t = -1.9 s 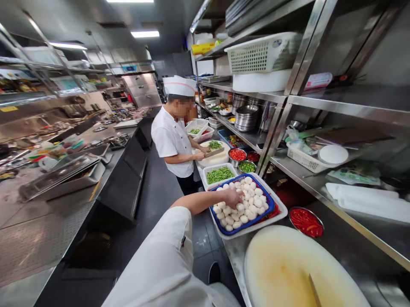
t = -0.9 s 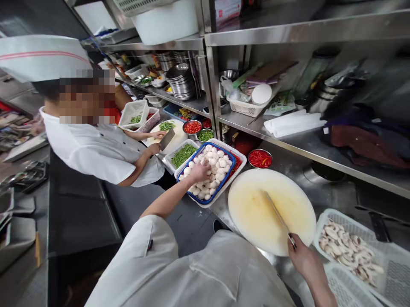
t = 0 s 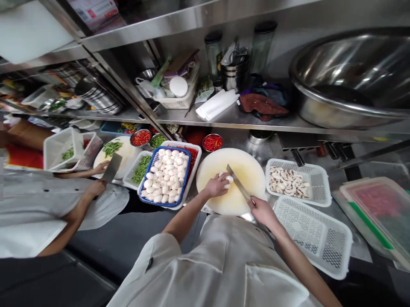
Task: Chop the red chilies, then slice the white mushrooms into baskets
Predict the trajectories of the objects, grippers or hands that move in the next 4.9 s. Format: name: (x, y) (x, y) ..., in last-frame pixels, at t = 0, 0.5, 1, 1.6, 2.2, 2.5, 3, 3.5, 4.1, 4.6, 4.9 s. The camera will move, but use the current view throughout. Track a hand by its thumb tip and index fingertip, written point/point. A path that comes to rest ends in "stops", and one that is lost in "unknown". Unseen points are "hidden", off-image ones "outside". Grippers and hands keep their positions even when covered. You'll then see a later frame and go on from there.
steel cleaver: (240, 186) (251, 189) (256, 190) (247, 194) (246, 193) (246, 195) (248, 195) (244, 191) (243, 199) (238, 197) (237, 197)
left hand: (226, 189)/(228, 184) (225, 184)/(227, 173) (231, 188)/(232, 181) (234, 190)/(235, 186) (234, 190)/(235, 186) (234, 190)/(235, 186) (221, 188)/(221, 183) (236, 195)/(238, 190) (227, 195)/(224, 188) stops
right hand: (248, 199)/(247, 204) (259, 205)/(257, 210) (265, 209)/(262, 213) (259, 214)/(257, 217) (258, 212)/(256, 217) (256, 213)/(254, 217) (258, 214)/(255, 219) (255, 209)/(253, 214) (254, 217)/(253, 222) (250, 213)/(251, 220) (248, 213)/(249, 219)

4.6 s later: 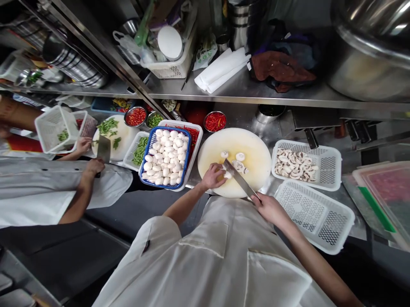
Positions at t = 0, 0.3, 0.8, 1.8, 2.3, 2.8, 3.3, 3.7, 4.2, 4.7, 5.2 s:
steel cleaver: (240, 180) (239, 180) (239, 177) (240, 191) (238, 175) (239, 174) (237, 174) (238, 174) (237, 177) stops
left hand: (226, 179)/(225, 174) (226, 179)/(226, 174) (226, 179)/(226, 175) (240, 156)/(243, 152) (214, 159)/(215, 157) (226, 184)/(226, 171) (228, 181)/(226, 170) (227, 178)/(225, 171) stops
right hand: (251, 196)/(251, 202) (249, 196)/(249, 201) (248, 193)/(249, 200) (255, 203)/(257, 211) (246, 187)/(245, 193) (250, 188)/(251, 196) (248, 188)/(247, 194) (249, 190)/(248, 197) (248, 192)/(248, 198) (247, 192)/(247, 198) (244, 189)/(244, 196)

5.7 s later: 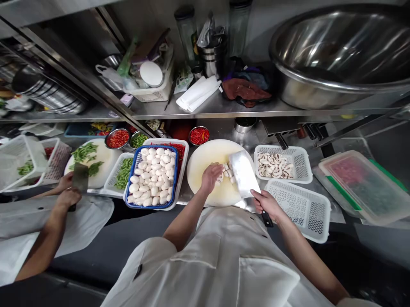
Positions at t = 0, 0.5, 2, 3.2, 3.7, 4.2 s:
steel cleaver: (245, 177) (248, 178) (297, 199) hidden (232, 179) (233, 178)
handful of white mushrooms: (226, 173) (235, 172) (289, 158) hidden hidden hidden
left hand: (213, 164)/(219, 164) (239, 182)/(237, 165) (217, 146)/(215, 145) (116, 110)/(108, 105) (172, 167)/(168, 158) (139, 128)/(127, 122)
right hand: (249, 189)/(256, 197) (250, 189)/(253, 195) (306, 215)/(309, 225) unknown

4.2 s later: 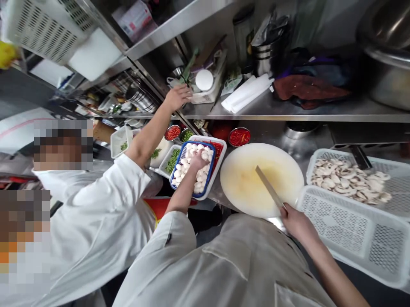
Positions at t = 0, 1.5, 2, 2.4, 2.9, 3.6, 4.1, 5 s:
steel cleaver: (270, 188) (266, 184) (269, 183) (276, 192) (276, 190) (269, 183) (268, 180) (262, 185)
handful of white mushrooms: (201, 159) (194, 155) (251, 183) (248, 174) (255, 175) (251, 181) (251, 180) (249, 177)
left hand: (189, 125)/(181, 120) (198, 153)/(197, 152) (252, 189)/(256, 184) (253, 183)/(253, 173) (257, 182)/(256, 174) (258, 181)/(258, 176) (256, 180)/(258, 176) (245, 181)/(244, 174)
right hand: (282, 209)/(280, 212) (276, 202)/(274, 205) (280, 201)/(277, 206) (286, 213)/(283, 218) (286, 210)/(284, 216) (280, 203)/(278, 207) (277, 199)/(275, 204) (273, 207)/(272, 213)

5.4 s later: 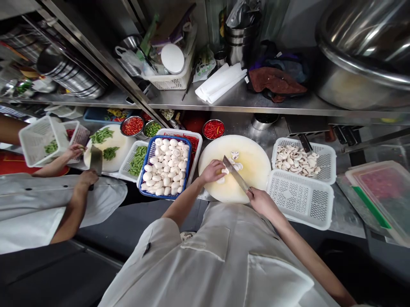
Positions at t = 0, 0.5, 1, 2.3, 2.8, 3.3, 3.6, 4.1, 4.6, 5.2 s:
steel cleaver: (236, 175) (237, 174) (236, 172) (237, 187) (245, 183) (255, 167) (250, 172) (254, 167) (233, 179) (305, 183)
handful of white mushrooms: (229, 168) (229, 168) (230, 168) (230, 167) (227, 168) (230, 169) (236, 167) (242, 162) (226, 162) (298, 192)
left hand: (226, 174)/(225, 170) (225, 174)/(226, 169) (226, 174)/(227, 170) (222, 188)/(224, 184) (224, 181)/(224, 177) (234, 188)/(229, 165) (241, 178)/(240, 159) (245, 172)/(246, 156) unknown
right hand: (247, 192)/(247, 198) (248, 192)/(248, 198) (246, 188)/(246, 194) (251, 201)/(253, 208) (252, 198)/(262, 206) (262, 184)/(261, 188) (255, 185)/(257, 190) (250, 179)/(258, 184) (231, 184)/(237, 188) (307, 203)/(305, 210)

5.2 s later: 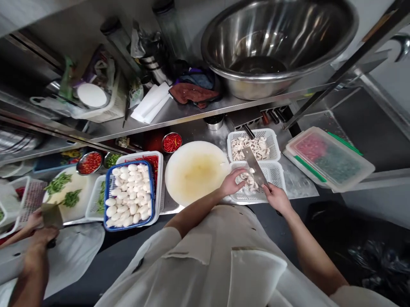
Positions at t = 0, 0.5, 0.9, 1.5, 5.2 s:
steel cleaver: (256, 169) (260, 161) (243, 167) (215, 176) (161, 182)
handful of white mushrooms: (247, 180) (248, 192) (248, 192) (248, 192) hidden
left hand: (248, 182)/(248, 174) (224, 171)/(227, 165) (230, 181)/(232, 174) (146, 183)/(136, 174) (146, 178)/(145, 175)
right hand: (261, 186)/(263, 193) (259, 180)/(258, 185) unknown

